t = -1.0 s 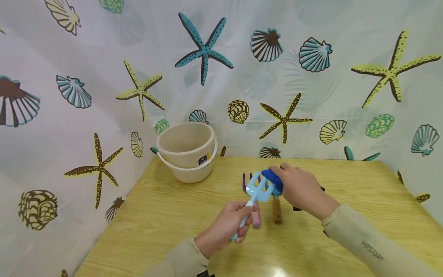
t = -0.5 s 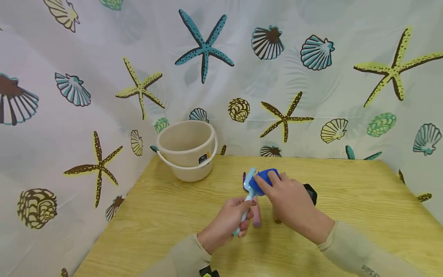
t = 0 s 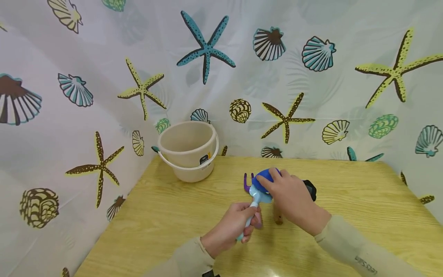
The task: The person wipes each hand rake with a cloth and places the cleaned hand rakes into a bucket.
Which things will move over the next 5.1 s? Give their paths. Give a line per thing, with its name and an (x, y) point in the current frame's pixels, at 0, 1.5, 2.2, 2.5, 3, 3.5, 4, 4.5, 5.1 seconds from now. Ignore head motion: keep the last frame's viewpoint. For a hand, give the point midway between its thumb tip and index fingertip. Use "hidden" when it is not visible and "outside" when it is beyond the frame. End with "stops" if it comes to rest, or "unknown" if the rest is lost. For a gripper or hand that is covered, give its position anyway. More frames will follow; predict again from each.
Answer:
blue and black cloth: (273, 178) (295, 196) (271, 180) (274, 179) (274, 177) (272, 177) (272, 189) (275, 187) (274, 178)
right hand: (263, 185) (274, 175) (266, 186) (269, 182) (264, 181) (262, 186) (267, 195) (271, 191) (269, 183)

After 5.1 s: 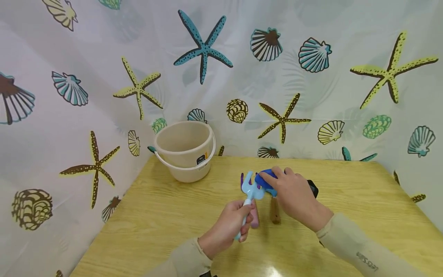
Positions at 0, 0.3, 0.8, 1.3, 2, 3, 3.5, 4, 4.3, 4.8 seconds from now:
light blue hand rake: (247, 203) (247, 204) (250, 207) (250, 206) (253, 203) (253, 207) (251, 208) (254, 210) (250, 204) (250, 204)
blue and black cloth: (271, 178) (265, 182) (271, 175) (279, 184) (289, 184) (290, 194) (288, 193) (293, 201) (291, 193) (272, 184)
left hand: (255, 203) (254, 205) (256, 209) (257, 209) (259, 204) (259, 208) (258, 209) (260, 212) (258, 206) (257, 206)
right hand: (266, 183) (259, 190) (267, 173) (269, 171) (276, 164) (276, 172) (279, 176) (277, 182) (279, 175) (268, 191)

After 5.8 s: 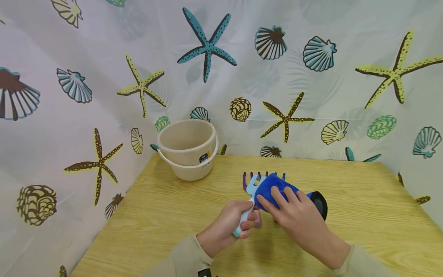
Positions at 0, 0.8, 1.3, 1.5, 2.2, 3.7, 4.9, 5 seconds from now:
light blue hand rake: (250, 205) (256, 206) (258, 208) (260, 206) (257, 206) (256, 209) (258, 206) (259, 206)
blue and black cloth: (281, 190) (287, 184) (279, 185) (280, 178) (276, 181) (294, 202) (295, 201) (293, 198)
left hand: (256, 203) (261, 207) (265, 209) (264, 209) (262, 209) (261, 212) (263, 208) (263, 207)
right hand: (265, 204) (273, 187) (265, 195) (266, 191) (267, 189) (279, 178) (283, 177) (286, 176)

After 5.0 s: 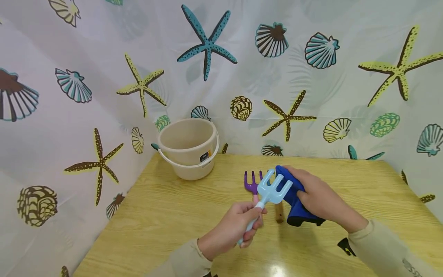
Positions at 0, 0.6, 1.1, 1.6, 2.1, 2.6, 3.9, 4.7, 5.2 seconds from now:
light blue hand rake: (260, 205) (253, 201) (251, 198) (252, 202) (251, 202) (253, 203) (255, 206) (258, 210) (259, 210)
blue and black cloth: (295, 198) (284, 188) (284, 186) (271, 191) (272, 191) (275, 185) (275, 178) (281, 178) (279, 179)
left hand: (264, 207) (260, 202) (258, 199) (258, 204) (258, 204) (259, 203) (260, 209) (263, 213) (265, 213)
right hand: (287, 176) (284, 180) (275, 183) (264, 197) (264, 199) (268, 190) (271, 179) (278, 177) (275, 182)

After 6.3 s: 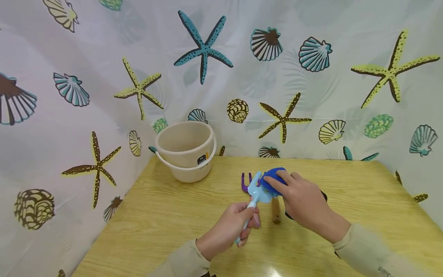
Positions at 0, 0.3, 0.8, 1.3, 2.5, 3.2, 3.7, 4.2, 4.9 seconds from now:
blue and black cloth: (278, 183) (270, 192) (277, 185) (277, 185) (275, 186) (275, 219) (282, 206) (279, 213) (284, 225)
right hand: (273, 182) (264, 199) (269, 189) (272, 181) (270, 183) (258, 194) (264, 189) (261, 190) (263, 195)

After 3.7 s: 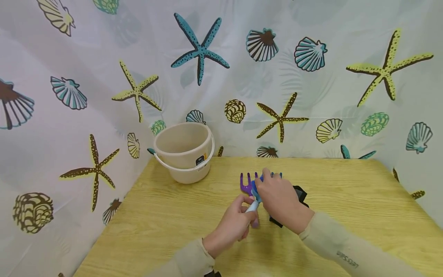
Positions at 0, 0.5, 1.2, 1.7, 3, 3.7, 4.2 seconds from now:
light blue hand rake: (254, 205) (253, 206) (253, 204) (255, 204) (253, 203) (205, 143) (177, 126)
blue and black cloth: (280, 205) (277, 212) (282, 224) (283, 216) (274, 222) (298, 211) (313, 216)
left hand: (256, 204) (254, 205) (254, 204) (255, 204) (254, 203) (206, 151) (178, 129)
right hand: (262, 188) (259, 190) (261, 194) (265, 188) (257, 192) (280, 182) (292, 191)

